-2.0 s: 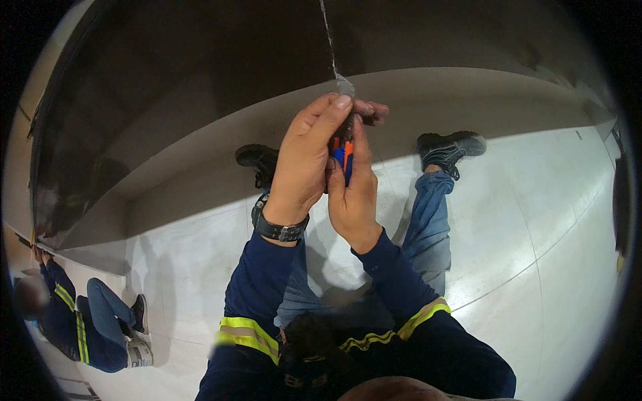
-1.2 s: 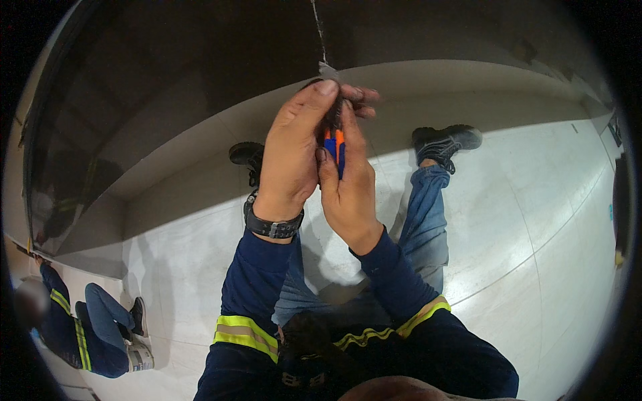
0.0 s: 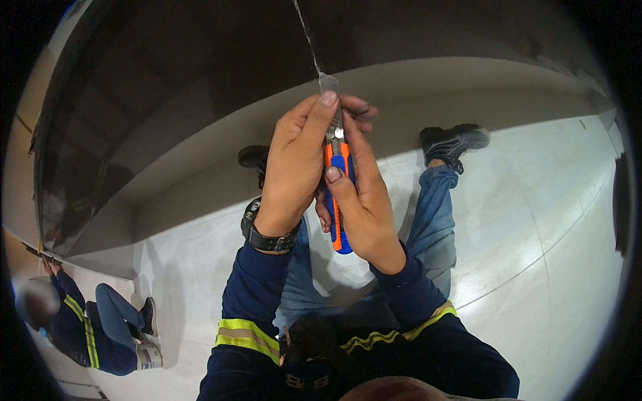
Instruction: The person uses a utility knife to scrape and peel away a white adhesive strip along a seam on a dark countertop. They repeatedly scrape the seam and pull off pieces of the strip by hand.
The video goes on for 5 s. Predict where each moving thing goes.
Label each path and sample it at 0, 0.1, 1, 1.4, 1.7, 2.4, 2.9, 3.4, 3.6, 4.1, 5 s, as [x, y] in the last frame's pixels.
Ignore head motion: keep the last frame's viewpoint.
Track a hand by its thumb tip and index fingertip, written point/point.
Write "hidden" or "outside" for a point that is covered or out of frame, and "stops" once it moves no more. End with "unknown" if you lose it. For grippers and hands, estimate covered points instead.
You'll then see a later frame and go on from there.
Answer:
orange and blue utility knife: [337, 165] [334, 160] [334, 161] [335, 159] [336, 163] [340, 166] [340, 165] [342, 160] [341, 157] [332, 148] [334, 135]
left hand: [329, 92]/[360, 107] [319, 84]/[356, 98] [324, 103]/[358, 105] [322, 96]/[357, 114] [324, 97]/[360, 116] [328, 97]/[364, 114] [329, 98]/[363, 115] [330, 92]/[365, 111] [328, 89]/[364, 106] [318, 80]/[357, 97] [318, 58]/[363, 80]
right hand: [333, 167]/[342, 118] [331, 164]/[342, 109] [333, 176]/[345, 111] [335, 170]/[342, 105] [337, 175]/[340, 112] [342, 174]/[346, 108] [341, 171]/[346, 108] [344, 168]/[348, 106] [342, 166]/[346, 102] [333, 155]/[335, 91] [335, 143]/[340, 75]

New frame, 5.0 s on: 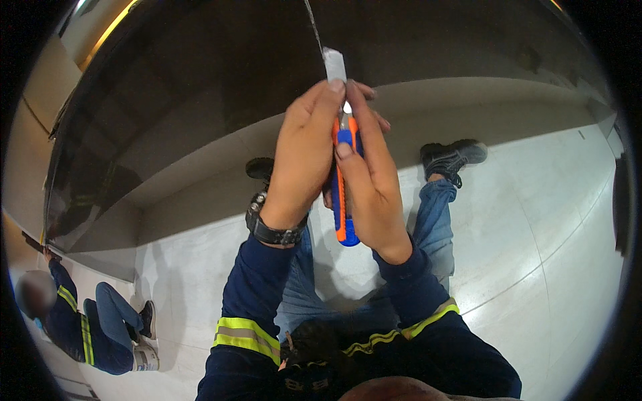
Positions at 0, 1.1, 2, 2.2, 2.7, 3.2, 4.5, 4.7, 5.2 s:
orange and blue utility knife: [345, 145] [364, 122] [367, 101] [360, 90] [352, 81] [358, 104] [399, 289] [387, 307] [389, 317]
left hand: [335, 80]/[371, 99] [287, 130]/[333, 121] [306, 181]/[306, 170] [292, 219]/[277, 209] [301, 241]/[280, 226] [300, 241]/[279, 225] [310, 303]/[308, 297] [314, 314]/[312, 311] [308, 333]/[309, 328]
right hand: [346, 152]/[352, 94] [350, 138]/[371, 88] [344, 117]/[363, 62] [348, 104]/[372, 44] [347, 96]/[361, 37] [349, 119]/[360, 62] [404, 302]/[400, 287] [396, 311]/[389, 302] [396, 325]/[392, 312]

